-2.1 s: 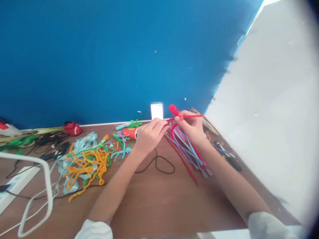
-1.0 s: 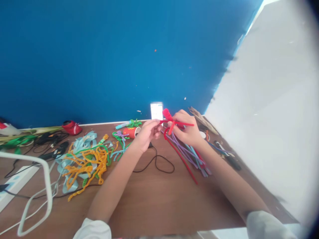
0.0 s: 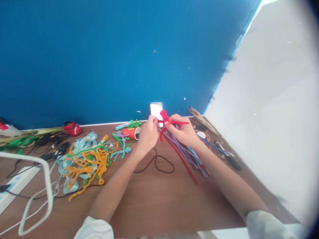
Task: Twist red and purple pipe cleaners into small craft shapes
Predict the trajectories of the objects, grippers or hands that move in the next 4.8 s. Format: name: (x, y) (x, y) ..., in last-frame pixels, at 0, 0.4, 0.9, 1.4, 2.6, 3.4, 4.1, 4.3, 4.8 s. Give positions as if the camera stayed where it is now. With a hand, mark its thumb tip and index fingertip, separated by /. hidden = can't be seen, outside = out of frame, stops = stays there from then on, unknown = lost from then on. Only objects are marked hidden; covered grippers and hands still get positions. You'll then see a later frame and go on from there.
red pipe cleaner craft figure: (167, 121) (170, 120) (172, 117) (171, 119) (168, 126) (170, 122) (171, 123) (171, 125) (173, 121)
left hand: (157, 120)/(159, 124) (162, 122)/(159, 128) (161, 124)/(162, 120) (161, 125)/(160, 122) (160, 124)/(160, 131) (161, 125)/(161, 123) (161, 125)/(162, 130) (164, 126)/(161, 132) (165, 125)/(163, 125)
right hand: (166, 124)/(167, 129) (170, 125)/(173, 129) (171, 117)/(172, 123) (166, 122)/(169, 123) (168, 127)/(163, 127) (164, 124)/(167, 128) (164, 126)/(164, 129) (166, 128)/(166, 132) (166, 123)/(168, 128)

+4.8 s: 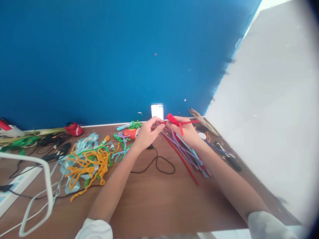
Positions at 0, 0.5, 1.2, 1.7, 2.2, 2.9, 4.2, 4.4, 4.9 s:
red pipe cleaner craft figure: (174, 121) (172, 123) (173, 134) (175, 121) (173, 124) (169, 122) (163, 119) (162, 118) (159, 118)
left hand: (166, 125)/(164, 126) (163, 131)/(162, 136) (167, 129)/(162, 135) (163, 128)/(164, 126) (160, 129)/(164, 129) (162, 128)/(157, 135) (158, 124)/(162, 122) (160, 123)/(161, 122) (162, 121)/(161, 129)
right hand: (167, 124)/(169, 129) (165, 128)/(174, 133) (171, 132)/(172, 136) (169, 125)/(172, 129) (167, 128)/(172, 132) (164, 127)/(165, 128) (169, 124)/(169, 122) (168, 125)/(167, 123) (161, 129)/(159, 132)

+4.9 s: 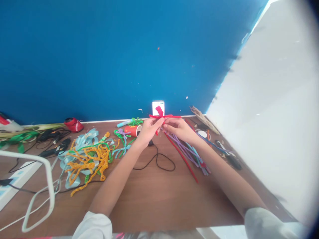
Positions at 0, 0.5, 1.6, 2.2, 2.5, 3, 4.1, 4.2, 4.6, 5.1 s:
red pipe cleaner craft figure: (161, 116) (159, 116) (171, 117) (167, 119) (166, 119) (169, 118) (167, 117) (167, 117) (168, 118) (170, 117)
left hand: (164, 118)/(162, 127) (161, 119)/(163, 122) (164, 131)/(169, 123) (169, 121)/(175, 128) (171, 125)/(171, 131) (170, 125)/(166, 127) (167, 123)/(168, 119) (167, 122)/(167, 117) (168, 123)/(166, 119) (169, 126)/(170, 116)
right hand: (163, 126)/(160, 129) (169, 121)/(168, 112) (175, 115)/(172, 118) (172, 116)/(169, 120) (172, 117)/(170, 119) (171, 117)/(171, 118) (171, 115)/(174, 122) (172, 114)/(176, 123) (173, 114)/(178, 124) (176, 114)/(174, 116)

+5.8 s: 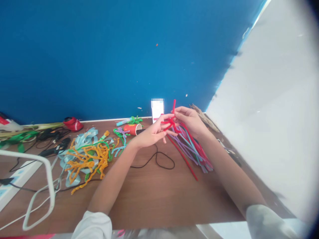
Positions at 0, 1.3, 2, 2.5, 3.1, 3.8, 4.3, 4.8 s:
red pipe cleaner craft figure: (171, 120) (160, 117) (166, 121) (161, 120) (159, 117) (165, 122) (167, 122) (165, 119)
left hand: (171, 134)/(177, 117) (162, 118)/(162, 121) (166, 124)/(168, 121) (164, 123)/(163, 124) (160, 118)/(160, 119) (163, 124)/(165, 125) (164, 125)/(167, 123) (161, 122)/(165, 119)
right hand: (174, 113)/(174, 113) (168, 119)/(164, 119) (167, 128)/(168, 129) (165, 127)/(167, 131) (166, 117)/(167, 123) (162, 129)/(169, 130) (167, 124)/(169, 127) (168, 118)/(164, 125)

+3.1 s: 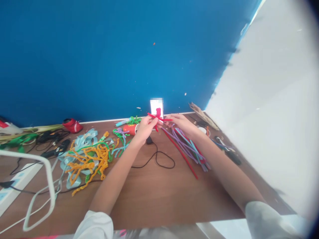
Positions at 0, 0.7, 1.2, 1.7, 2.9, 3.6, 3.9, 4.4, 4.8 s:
red pipe cleaner craft figure: (159, 116) (165, 121) (166, 121) (164, 118) (167, 122) (158, 121) (157, 115) (165, 122) (157, 118)
left hand: (160, 117)/(159, 118) (163, 123)/(164, 124) (164, 124)/(166, 123) (160, 121)/(164, 118) (164, 124)/(166, 121) (163, 116)/(161, 127) (160, 117)/(158, 118) (162, 126)/(160, 125) (161, 118)/(156, 131)
right hand: (165, 116)/(166, 122) (162, 129)/(169, 130) (166, 123)/(168, 126) (167, 117)/(164, 125) (168, 119)/(167, 116) (164, 125)/(160, 126) (171, 110)/(164, 117) (165, 128)/(170, 133) (165, 125)/(168, 131)

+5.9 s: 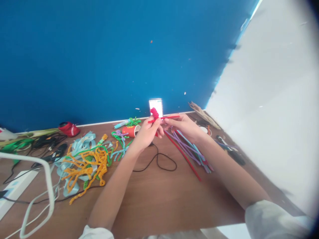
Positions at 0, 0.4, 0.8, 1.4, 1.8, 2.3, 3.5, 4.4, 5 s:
red pipe cleaner craft figure: (156, 117) (150, 117) (157, 113) (159, 118) (158, 118) (157, 116) (156, 118) (161, 121) (155, 117)
left hand: (163, 118)/(163, 122) (153, 114)/(155, 130) (164, 114)/(165, 123) (165, 123)/(162, 131) (163, 122)/(159, 132) (161, 120)/(163, 126) (162, 121)/(159, 128) (166, 124)/(159, 131) (162, 120)/(160, 128)
right hand: (165, 121)/(162, 121) (175, 114)/(175, 111) (169, 113)/(167, 121) (164, 127)/(166, 128) (166, 128)/(168, 133) (167, 116)/(163, 119) (167, 124)/(163, 127) (167, 126)/(171, 129) (165, 123)/(170, 129)

